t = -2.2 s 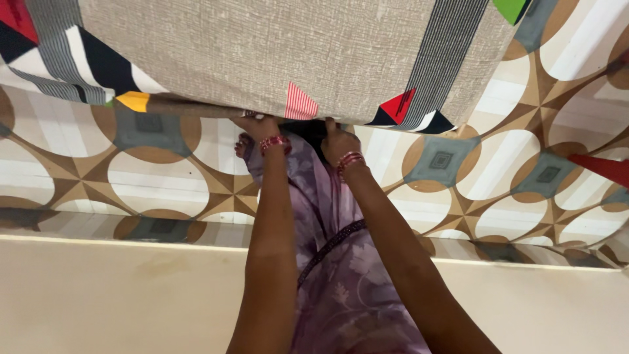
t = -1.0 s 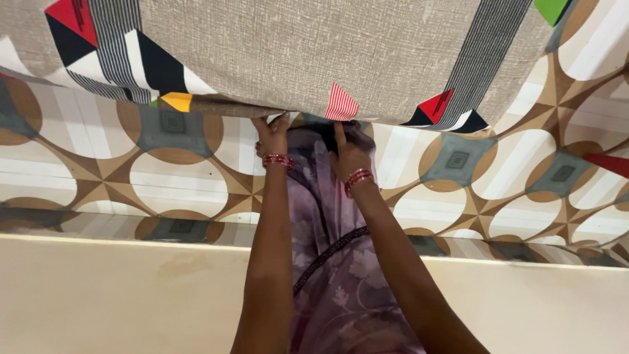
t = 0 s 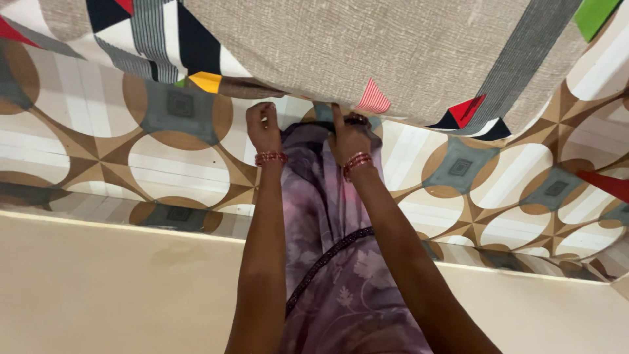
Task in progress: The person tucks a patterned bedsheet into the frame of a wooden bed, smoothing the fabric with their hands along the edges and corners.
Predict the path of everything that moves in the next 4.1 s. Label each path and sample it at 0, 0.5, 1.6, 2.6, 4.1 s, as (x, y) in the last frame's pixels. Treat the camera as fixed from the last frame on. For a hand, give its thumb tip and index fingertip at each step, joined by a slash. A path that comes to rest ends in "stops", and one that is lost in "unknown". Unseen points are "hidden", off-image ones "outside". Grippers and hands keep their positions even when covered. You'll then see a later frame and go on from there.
beige geometric-patterned bedsheet: (324, 51) (309, 48) (290, 28) (276, 28) (208, 26)
left hand: (276, 109)/(268, 102) (286, 112)/(279, 85) (280, 111)/(286, 85) (190, 73)/(190, 75) (156, 67)/(140, 54)
right hand: (330, 137)/(337, 101) (330, 132)/(337, 97) (296, 118)/(314, 89) (262, 113)/(269, 82) (234, 106)/(232, 78)

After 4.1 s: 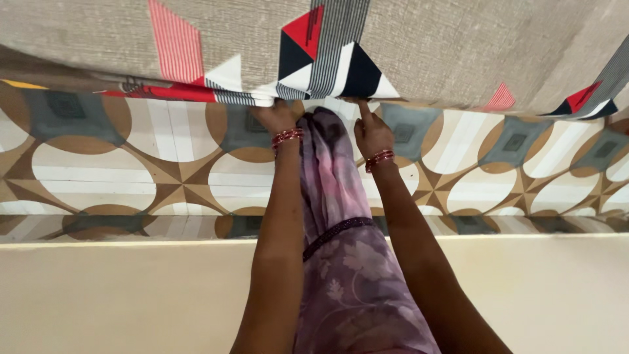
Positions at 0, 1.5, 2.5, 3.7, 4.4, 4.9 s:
beige geometric-patterned bedsheet: (334, 51) (337, 41) (336, 25) (272, 38) (246, 35) (246, 23)
left hand: (279, 94)/(266, 84) (332, 112)/(329, 92) (344, 115)/(339, 97) (233, 100)/(226, 92) (197, 83)/(194, 82) (178, 79)/(161, 79)
right hand: (359, 121)/(360, 96) (361, 125)/(369, 94) (375, 123)/(377, 94) (293, 122)/(304, 81) (292, 127)/(285, 97) (271, 116)/(270, 89)

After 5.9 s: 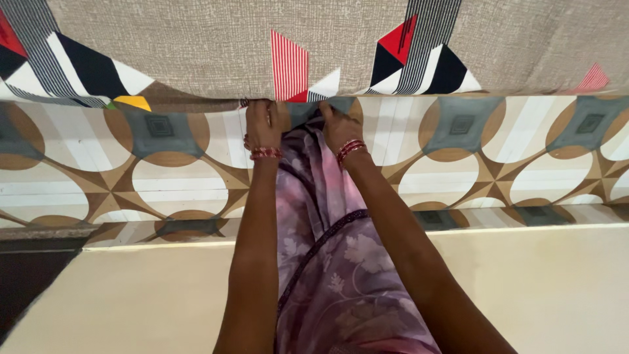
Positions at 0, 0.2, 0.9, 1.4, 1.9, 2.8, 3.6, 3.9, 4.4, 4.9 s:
beige geometric-patterned bedsheet: (310, 49) (299, 48) (287, 45) (290, 46) (295, 43) (299, 40) (314, 23) (317, 26) (295, 35) (263, 41)
left hand: (273, 110)/(268, 104) (292, 122)/(284, 99) (293, 130)/(287, 100) (332, 122)/(337, 96) (342, 109)/(340, 100) (359, 119)/(365, 94) (353, 126)/(357, 103) (310, 132)/(306, 101) (296, 131)/(293, 110) (192, 93)/(191, 93)
right hand: (330, 123)/(323, 105) (328, 123)/(323, 103) (321, 123)/(322, 97) (349, 123)/(355, 93) (355, 122)/(352, 93) (387, 126)/(390, 92) (379, 124)/(381, 95) (359, 124)/(364, 93) (323, 130)/(326, 96) (280, 127)/(273, 93)

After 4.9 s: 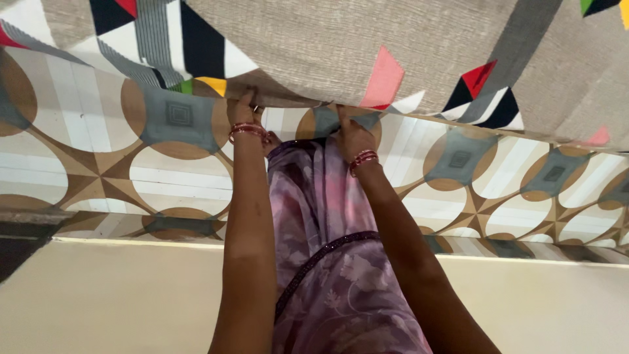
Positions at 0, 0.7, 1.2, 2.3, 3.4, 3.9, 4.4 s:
beige geometric-patterned bedsheet: (339, 51) (304, 47) (305, 43) (205, 35) stops
left hand: (251, 85)/(245, 86) (208, 87)/(195, 74) (173, 70)/(155, 81) (170, 95)/(165, 87) (149, 72)/(131, 59) (131, 71)/(122, 62) (128, 59)/(95, 57)
right hand: (338, 133)/(340, 100) (323, 135)/(323, 103) (322, 132)/(324, 108) (244, 136)/(238, 109) (232, 106)/(230, 87) (214, 113)/(208, 80) (216, 111)/(210, 79)

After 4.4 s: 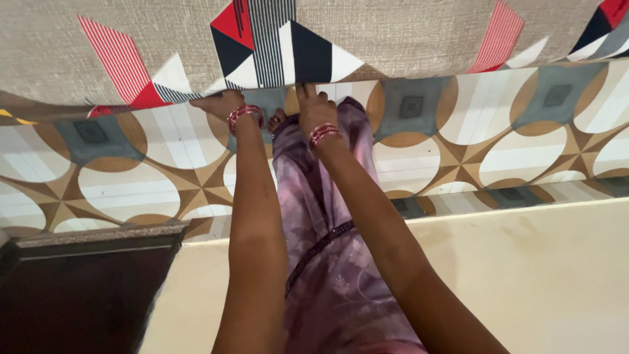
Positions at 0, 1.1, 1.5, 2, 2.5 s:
beige geometric-patterned bedsheet: (285, 43) (274, 41) (271, 36) (272, 29) (274, 30)
left hand: (224, 82)/(198, 88) (286, 114)/(275, 82) (311, 120)/(316, 89) (343, 114)/(350, 81) (343, 113)/(346, 80)
right hand: (311, 111)/(300, 81) (318, 116)/(316, 84) (376, 110)/(379, 79) (372, 111)/(379, 77) (389, 108)/(392, 79)

